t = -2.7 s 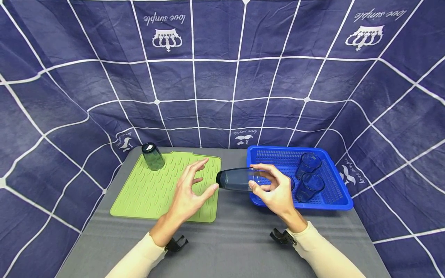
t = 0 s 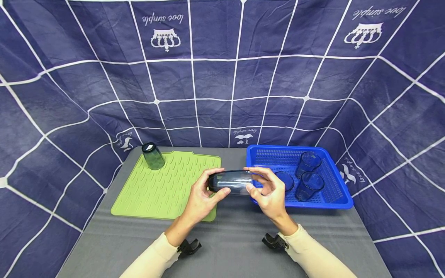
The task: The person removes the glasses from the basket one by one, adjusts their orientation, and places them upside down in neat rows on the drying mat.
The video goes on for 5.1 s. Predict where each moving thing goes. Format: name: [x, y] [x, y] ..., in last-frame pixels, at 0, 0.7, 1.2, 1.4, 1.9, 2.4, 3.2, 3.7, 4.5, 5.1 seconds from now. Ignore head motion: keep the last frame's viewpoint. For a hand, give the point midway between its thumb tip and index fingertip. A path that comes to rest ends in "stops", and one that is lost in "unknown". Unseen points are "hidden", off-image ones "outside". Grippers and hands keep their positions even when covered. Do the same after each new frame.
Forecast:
dark blue-tinted drinking glass: [231, 182] [228, 183] [226, 184] [226, 184] [222, 183] [218, 182] [211, 180] [205, 179] [197, 176] [192, 172]
left hand: [224, 181] [221, 183] [219, 184] [219, 184] [215, 184] [211, 183] [201, 181] [196, 179] [189, 175] [184, 170]
right hand: [248, 180] [245, 181] [239, 182] [236, 184] [237, 182] [241, 181] [244, 182] [248, 182] [256, 181] [262, 181]

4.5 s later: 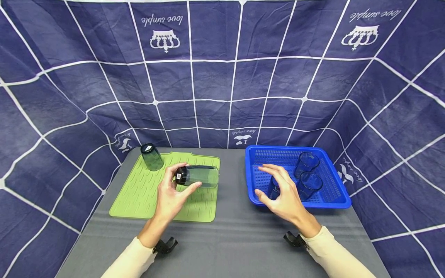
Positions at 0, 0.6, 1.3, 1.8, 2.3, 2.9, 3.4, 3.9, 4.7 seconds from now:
dark blue-tinted drinking glass: [197, 176] [191, 173] [187, 166] [184, 164] [181, 161] stops
left hand: [188, 176] [184, 171] [180, 163] [177, 159] [174, 157] [174, 154] [174, 153] [176, 153] [178, 152]
right hand: [256, 182] [262, 181] [269, 178] [271, 179] stops

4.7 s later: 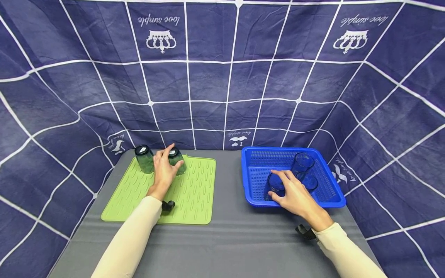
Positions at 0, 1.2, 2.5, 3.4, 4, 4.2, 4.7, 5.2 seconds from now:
dark blue-tinted drinking glass: [275, 186] [274, 186] [274, 183] [272, 180] [269, 176] [267, 175] [263, 173] [258, 172]
right hand: [269, 183] [268, 183] [269, 179] [267, 175] [264, 171] [262, 170] [257, 170] [252, 170]

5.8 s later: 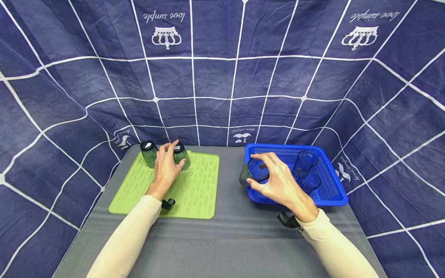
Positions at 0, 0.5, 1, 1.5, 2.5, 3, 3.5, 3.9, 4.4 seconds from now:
dark blue-tinted drinking glass: [254, 172] [252, 172] [251, 172] [248, 171] [243, 174] [241, 175] [239, 176] [236, 177] [232, 176]
left hand: [177, 150] [179, 150] [186, 152] [191, 155] [207, 166] [212, 171] [214, 172] stops
right hand: [248, 169] [246, 169] [246, 169] [243, 169] [239, 172] [239, 175] stops

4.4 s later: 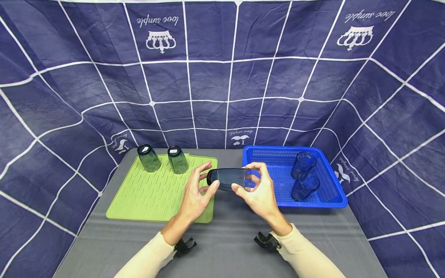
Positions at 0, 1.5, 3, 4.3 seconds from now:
dark blue-tinted drinking glass: [229, 179] [226, 182] [218, 182] [207, 180]
left hand: [212, 174] [219, 178] [211, 179] [199, 178]

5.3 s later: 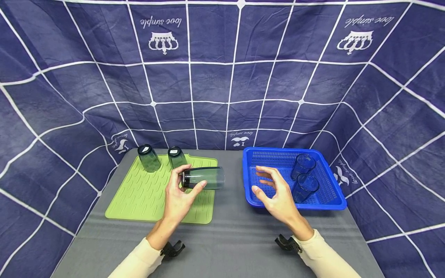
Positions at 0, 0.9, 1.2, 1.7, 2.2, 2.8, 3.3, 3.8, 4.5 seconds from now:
dark blue-tinted drinking glass: [203, 178] [200, 177] [199, 177] [200, 174] [200, 170] [202, 168] [201, 166] stops
left hand: [193, 176] [193, 174] [194, 173] [195, 169] [196, 166] [199, 163] [199, 161] [200, 159] [201, 157]
right hand: [253, 180] [265, 176] [269, 176] [278, 174] [285, 173] [293, 174] [298, 174] [301, 174] [301, 178]

